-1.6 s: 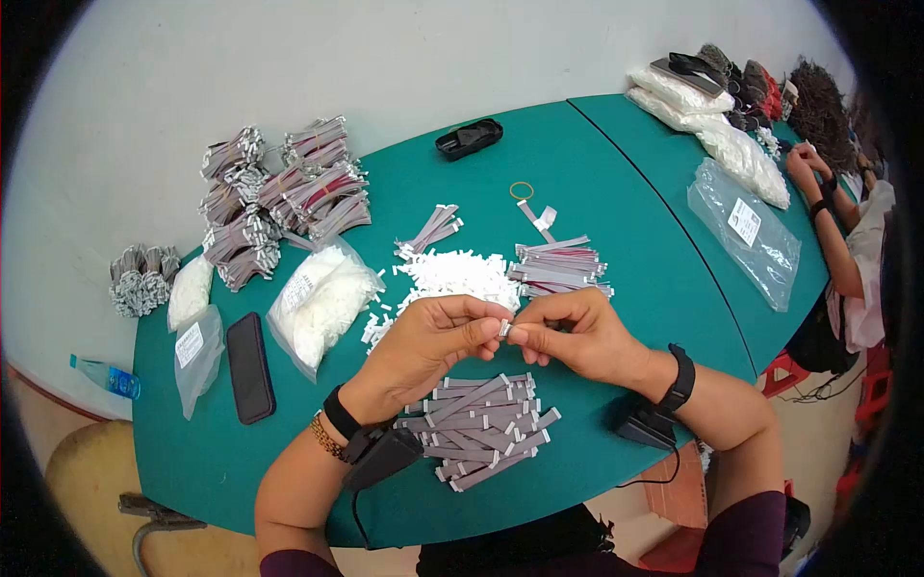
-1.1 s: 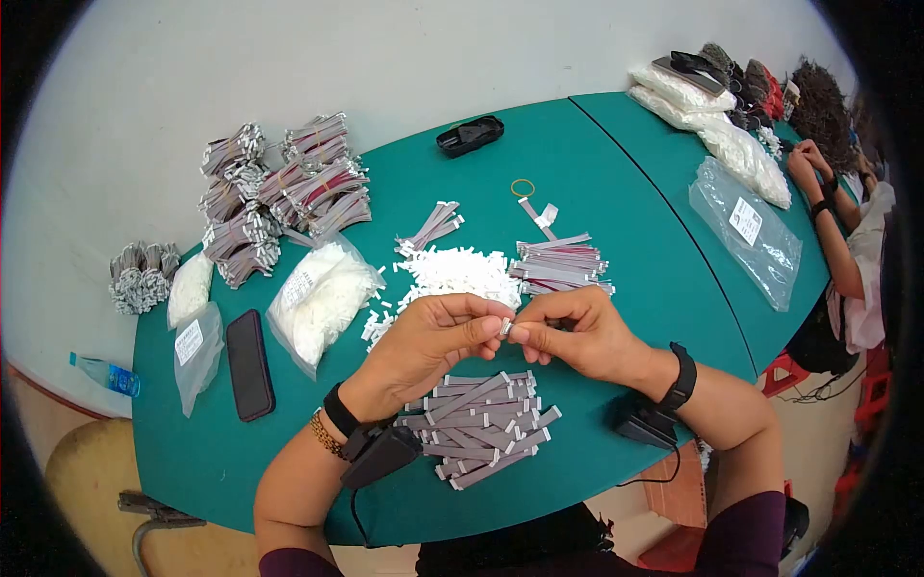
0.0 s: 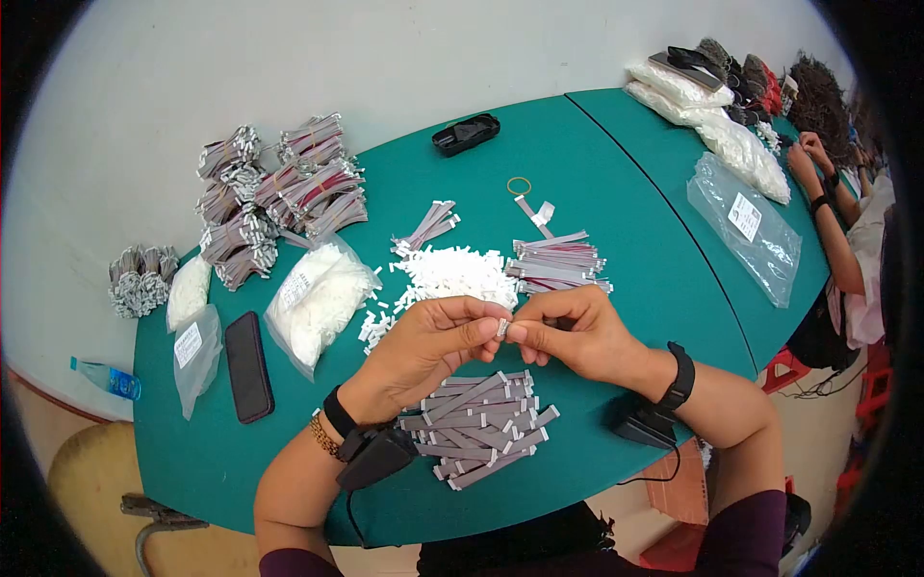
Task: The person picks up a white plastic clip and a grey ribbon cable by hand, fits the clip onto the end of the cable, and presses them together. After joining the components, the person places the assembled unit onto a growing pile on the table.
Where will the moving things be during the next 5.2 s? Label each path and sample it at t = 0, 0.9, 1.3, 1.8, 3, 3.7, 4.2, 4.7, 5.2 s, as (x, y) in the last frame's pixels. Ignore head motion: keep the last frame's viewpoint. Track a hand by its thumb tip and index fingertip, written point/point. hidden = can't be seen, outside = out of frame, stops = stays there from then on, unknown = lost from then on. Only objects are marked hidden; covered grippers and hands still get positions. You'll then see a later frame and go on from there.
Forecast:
left hand: (490, 324)/(508, 318) (498, 326)/(510, 318) (503, 325)/(511, 314) (505, 329)/(510, 317) (503, 327)/(510, 317) (498, 317)/(507, 322) (501, 320)/(494, 344) stops
right hand: (515, 332)/(513, 345) (516, 333)/(527, 350) (518, 331)/(534, 350) (516, 332)/(534, 352) (516, 333)/(521, 350) (518, 328)/(524, 344) (513, 335)/(518, 347) (514, 333)/(517, 339) (513, 336)/(518, 355)

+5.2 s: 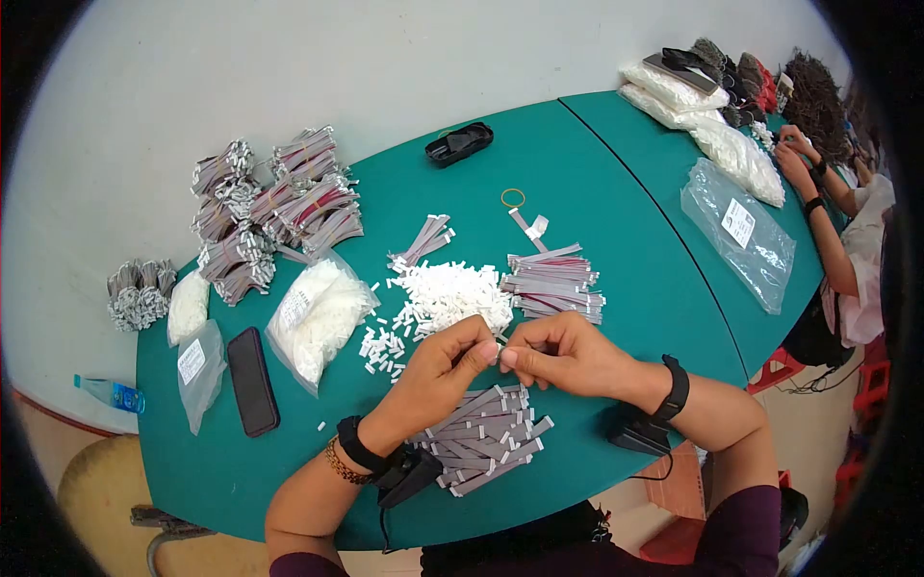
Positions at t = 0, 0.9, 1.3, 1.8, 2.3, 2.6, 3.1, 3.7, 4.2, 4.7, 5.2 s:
grey ribbon cable: (504, 342) (506, 344) (501, 338) (502, 347) (506, 291) (497, 284) (500, 317) (492, 328) (493, 332) (490, 337) (493, 342)
left hand: (495, 346)/(484, 363) (496, 341)/(495, 364) (495, 344)/(490, 364) (500, 353)/(494, 367) (479, 335)/(467, 347) (483, 332)/(471, 346) (486, 337)/(490, 327) (484, 340)/(489, 336) (489, 343)/(499, 334) (484, 343)/(493, 336) (481, 340)/(479, 330)
right hand: (508, 357)/(513, 374) (509, 354)/(513, 372) (504, 355)/(506, 374) (508, 363)/(515, 375) (552, 258)/(543, 266) (533, 277)/(512, 292) (508, 327)/(501, 355) (500, 344)/(499, 372) stops

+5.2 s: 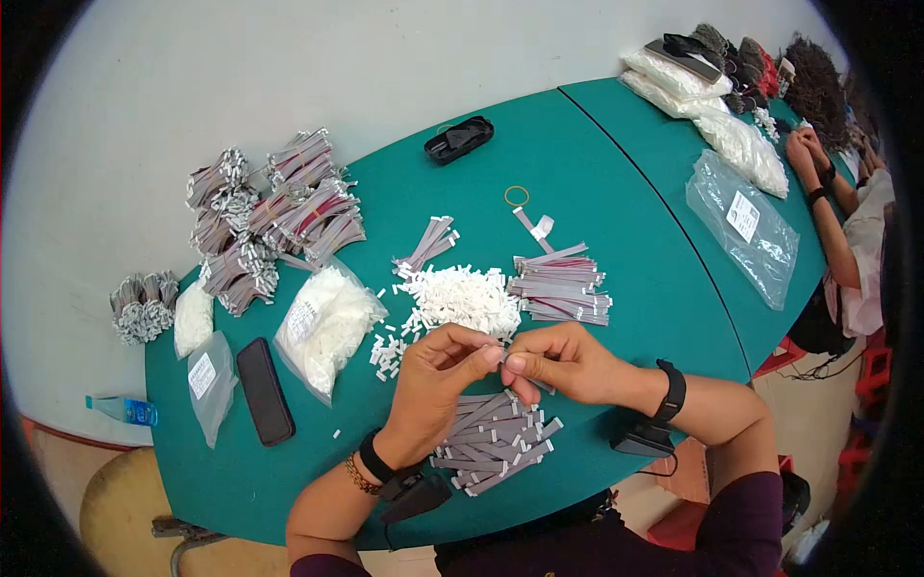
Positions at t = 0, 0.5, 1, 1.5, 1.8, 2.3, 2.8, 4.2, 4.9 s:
right hand: (512, 362)/(513, 388) (515, 362)/(519, 388) (519, 359)/(519, 382) (519, 357)/(512, 378) (519, 356)/(510, 379) (518, 359)/(513, 381) (514, 362)/(509, 384) (518, 347)/(516, 351) (519, 348)/(519, 353)

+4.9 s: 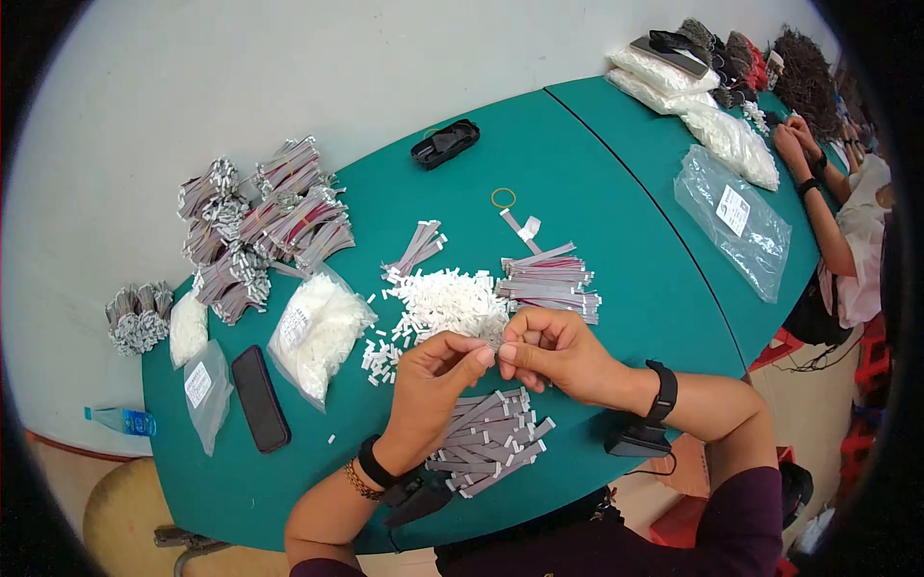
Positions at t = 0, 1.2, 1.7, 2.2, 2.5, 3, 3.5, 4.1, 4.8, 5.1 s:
grey ribbon cable: (495, 342) (499, 352) (501, 345) (498, 350) (496, 354) (511, 358) (514, 357) (500, 349) stops
right hand: (506, 349)/(506, 354) (498, 366)/(495, 367) (510, 349)/(513, 359) (507, 360)/(512, 365) (505, 366)/(510, 370) (508, 365)/(510, 367) (509, 364)/(510, 362) (510, 358)/(514, 362) (508, 361)/(511, 365) (506, 365)/(512, 370)

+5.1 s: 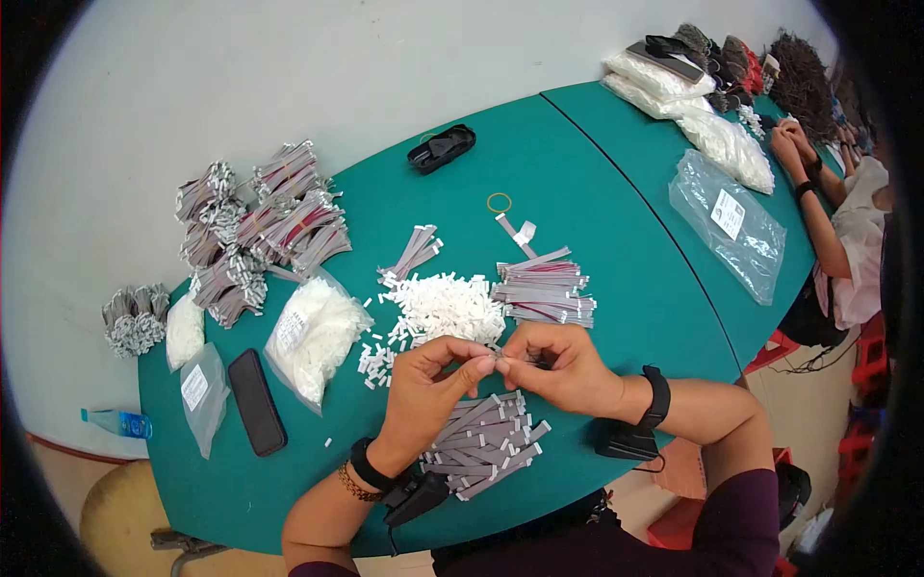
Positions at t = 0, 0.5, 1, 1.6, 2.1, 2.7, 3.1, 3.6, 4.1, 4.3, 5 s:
left hand: (488, 362)/(488, 357) (485, 363)/(483, 360) (483, 362)/(485, 364) (473, 355)/(472, 349) (451, 363)/(452, 354) (469, 359)/(466, 354) (482, 363)/(492, 356) stops

